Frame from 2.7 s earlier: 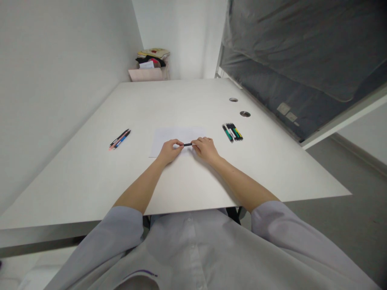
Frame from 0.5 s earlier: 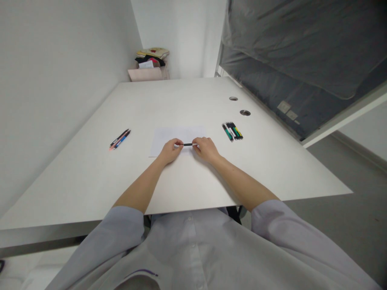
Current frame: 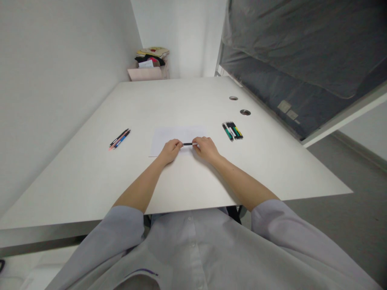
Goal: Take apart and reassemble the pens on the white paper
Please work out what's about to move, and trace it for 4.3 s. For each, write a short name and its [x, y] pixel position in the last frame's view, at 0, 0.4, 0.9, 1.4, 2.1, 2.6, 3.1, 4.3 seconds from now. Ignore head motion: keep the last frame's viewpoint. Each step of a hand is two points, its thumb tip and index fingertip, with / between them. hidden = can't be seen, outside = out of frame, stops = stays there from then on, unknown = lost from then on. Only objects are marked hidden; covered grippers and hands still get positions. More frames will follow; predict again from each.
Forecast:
white pen with black grip: [193, 144] [193, 144] [193, 144] [193, 144] [193, 143] [193, 140] [195, 138] [209, 138]
right hand: [195, 145]/[192, 144] [195, 145]/[192, 144] [195, 145]/[192, 144] [195, 145]/[192, 144] [196, 146]/[195, 144] [208, 131]/[202, 135] [210, 126]/[204, 133] [200, 143]/[202, 145]

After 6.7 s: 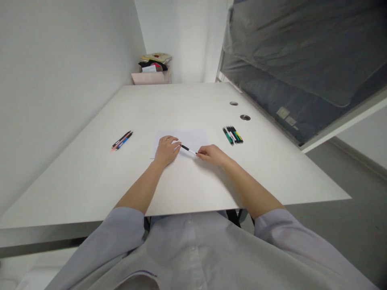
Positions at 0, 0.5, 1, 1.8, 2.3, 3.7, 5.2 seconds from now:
white pen with black grip: [190, 151] [221, 137] [226, 136] stops
blue pen with black grip: [125, 141] [125, 141] [125, 141] [125, 141] [125, 141] [125, 141] [166, 141]
left hand: [180, 146]/[182, 145] [176, 145]/[176, 137] [176, 145]/[178, 141] [177, 145]/[178, 142] [175, 146]/[174, 143] [148, 144]/[144, 139] [177, 146]/[174, 142]
right hand: [197, 156]/[197, 158] [225, 140]/[225, 142] [228, 139]/[229, 140] [230, 140]/[230, 140] [217, 138]/[215, 139] [204, 146]/[203, 144] [197, 144]/[194, 143]

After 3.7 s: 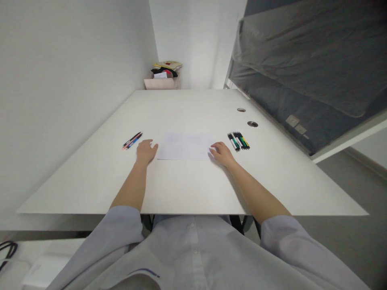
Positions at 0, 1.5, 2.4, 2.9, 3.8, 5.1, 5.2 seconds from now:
blue pen with black grip: [135, 141] [175, 142] [193, 147] stops
left hand: [156, 145]/[153, 140] [184, 148]/[182, 144] [181, 148]/[179, 146] stops
right hand: [211, 150]/[209, 148] [203, 148]/[201, 146] [204, 150]/[206, 149] stops

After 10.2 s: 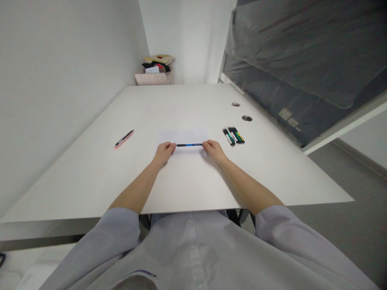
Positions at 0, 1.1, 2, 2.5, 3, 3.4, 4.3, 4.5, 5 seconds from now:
left hand: [177, 143]/[175, 149] [179, 148]/[177, 147] [181, 149]/[180, 154] [179, 146]/[181, 147] stops
right hand: [201, 142]/[204, 149] [200, 145]/[200, 143] [195, 151]/[192, 152] stops

